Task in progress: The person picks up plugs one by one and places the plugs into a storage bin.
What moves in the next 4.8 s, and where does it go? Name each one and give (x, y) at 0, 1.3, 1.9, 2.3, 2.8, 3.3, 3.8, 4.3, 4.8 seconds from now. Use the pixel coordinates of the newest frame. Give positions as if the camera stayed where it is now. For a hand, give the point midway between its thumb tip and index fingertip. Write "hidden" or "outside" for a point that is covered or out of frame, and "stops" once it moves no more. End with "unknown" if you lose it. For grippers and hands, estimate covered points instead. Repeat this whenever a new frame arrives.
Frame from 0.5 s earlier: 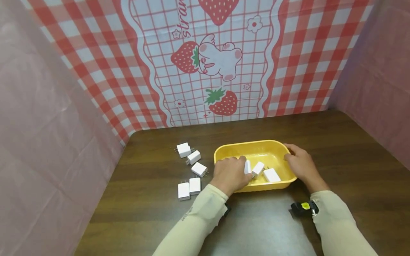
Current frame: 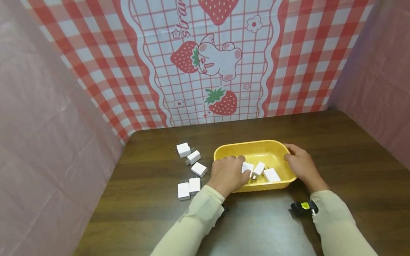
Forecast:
white plug: (193, 157) (196, 154) (196, 155) (197, 155) (197, 155) (196, 150) (201, 147) (217, 145) (232, 149)
left hand: (248, 168) (202, 153) (198, 155) (198, 156) (198, 157) (196, 152) (202, 148) (219, 146) (232, 151)

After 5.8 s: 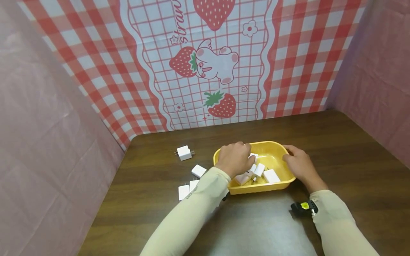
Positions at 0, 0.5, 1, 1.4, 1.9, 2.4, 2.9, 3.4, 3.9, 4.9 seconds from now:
white plug: (184, 155) (184, 155) (186, 154) (187, 154) (188, 154) (188, 154) (188, 158) (189, 158) (188, 157) (193, 151)
left hand: (252, 156) (240, 151) (215, 141) (195, 144) (189, 154) (187, 155) (188, 158) (189, 160) (189, 158) (195, 153)

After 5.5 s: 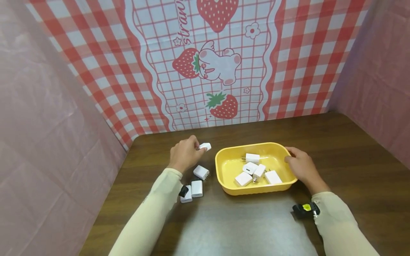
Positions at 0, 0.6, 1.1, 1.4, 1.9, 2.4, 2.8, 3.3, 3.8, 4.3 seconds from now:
white plug: (205, 146) (217, 149) (226, 156) (226, 161) (227, 173) (223, 173) stops
left hand: (206, 148) (217, 153) (226, 157) (229, 157) (232, 162) (212, 150) (198, 153) (190, 153) stops

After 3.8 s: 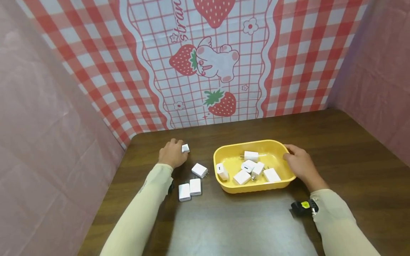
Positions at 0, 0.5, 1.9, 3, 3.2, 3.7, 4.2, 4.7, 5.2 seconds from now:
white plug: (185, 149) (186, 148) (186, 151) (182, 151) (183, 151) (189, 150) (201, 149) (212, 148) (228, 152)
left hand: (189, 147) (190, 149) (187, 152) (186, 150) (187, 150) (193, 150) (204, 148) (215, 148) (230, 152)

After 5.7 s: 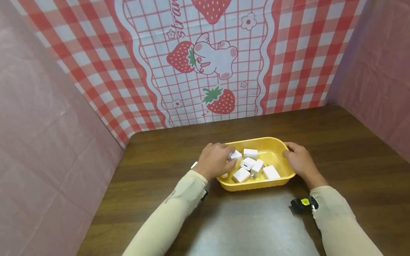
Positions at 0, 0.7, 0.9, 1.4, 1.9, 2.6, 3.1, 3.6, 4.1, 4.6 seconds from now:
white plug: (236, 155) (235, 163) stops
left hand: (238, 155) (238, 153) (235, 151) (221, 148) (207, 155) (197, 174) (194, 183) (192, 187) (193, 188) (190, 187)

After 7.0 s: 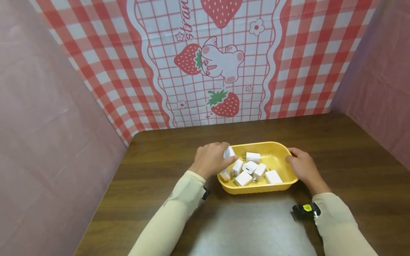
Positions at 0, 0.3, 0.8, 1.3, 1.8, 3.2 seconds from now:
white plug: (229, 154) (233, 155) (234, 157) (231, 162) stops
left hand: (236, 152) (238, 153) (240, 156) (233, 150) (218, 149) (209, 165)

